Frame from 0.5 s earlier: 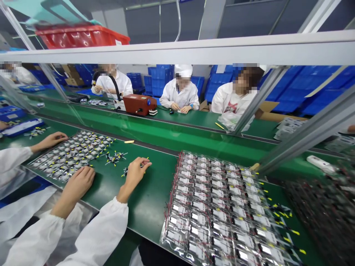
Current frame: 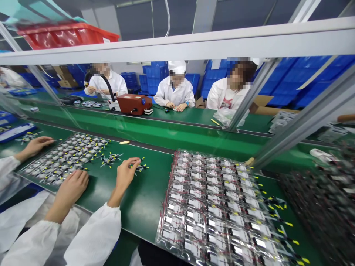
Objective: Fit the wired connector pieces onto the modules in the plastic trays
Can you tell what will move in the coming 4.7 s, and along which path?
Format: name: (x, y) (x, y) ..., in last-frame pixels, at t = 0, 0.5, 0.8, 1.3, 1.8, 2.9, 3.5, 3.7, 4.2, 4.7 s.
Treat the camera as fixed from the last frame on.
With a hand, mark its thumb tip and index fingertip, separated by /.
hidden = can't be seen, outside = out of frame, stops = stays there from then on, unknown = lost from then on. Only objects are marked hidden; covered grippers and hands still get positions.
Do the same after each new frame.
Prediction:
black connector piece with yellow tab: (139, 163) (218, 209) (282, 216) (265, 198) (265, 197) (258, 199) stops
left hand: (140, 161)/(140, 161) (232, 191)/(223, 190) (307, 212)/(286, 202) (249, 200)/(256, 201) (257, 203)/(260, 199) (259, 207)/(257, 198) stops

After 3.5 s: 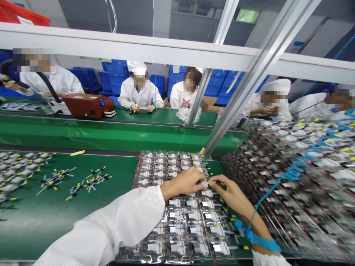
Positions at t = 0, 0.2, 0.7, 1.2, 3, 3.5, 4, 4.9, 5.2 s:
black connector piece with yellow tab: hidden hidden hidden hidden hidden (101, 177) (187, 190) (206, 170) (209, 174)
left hand: (207, 190)/(206, 183) (208, 190)/(207, 183) (207, 190)/(207, 183) (208, 190)/(206, 184) (101, 187)/(103, 179) (102, 177)/(105, 175) (184, 192)/(194, 182) (194, 171)/(203, 175) (195, 176)/(204, 177)

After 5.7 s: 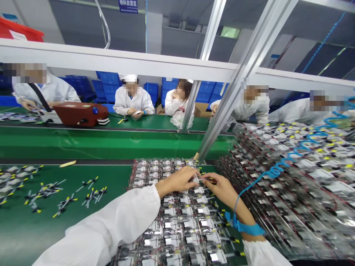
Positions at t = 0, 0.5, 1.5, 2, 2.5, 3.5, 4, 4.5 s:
black connector piece with yellow tab: hidden hidden hidden hidden hidden hidden (95, 198) (163, 188)
left hand: (199, 186)/(200, 178) (200, 187)/(200, 179) (200, 187)/(198, 182) (199, 186)/(199, 182) (200, 187)/(199, 183) (100, 192)/(104, 191) (88, 200)/(96, 194) (157, 187)/(161, 173)

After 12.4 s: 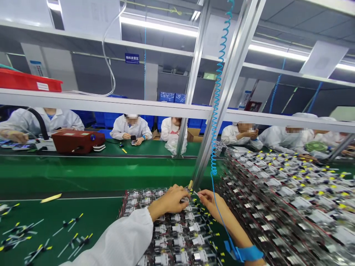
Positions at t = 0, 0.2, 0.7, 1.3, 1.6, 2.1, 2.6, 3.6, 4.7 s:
black connector piece with yellow tab: (192, 193) (191, 196) (195, 202) (197, 205) (196, 202) (192, 195) (193, 196) (190, 198) (190, 199)
left hand: (190, 205)/(192, 200) (188, 210)/(190, 207) (191, 212)/(193, 208) (193, 210)/(193, 206) (192, 210)/(193, 208) (186, 199)/(191, 200) (187, 202)/(189, 200) (190, 204)/(189, 199) (190, 204)/(189, 201)
right hand: (198, 195)/(197, 199) (199, 196)/(199, 201) (202, 198)/(202, 203) (205, 204)/(205, 208) (205, 203)/(204, 206) (207, 202)/(205, 204) (196, 197)/(195, 198) (192, 200)/(191, 202) (192, 200)/(191, 202)

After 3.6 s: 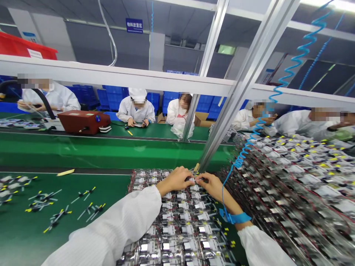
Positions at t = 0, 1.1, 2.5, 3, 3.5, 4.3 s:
black connector piece with yellow tab: hidden hidden (96, 212) (95, 217) (164, 177) (196, 171)
left hand: (195, 184)/(194, 179) (195, 184)/(193, 181) (96, 211)/(99, 202) (94, 216)/(95, 216) (160, 177)/(157, 176) (186, 175)/(192, 176)

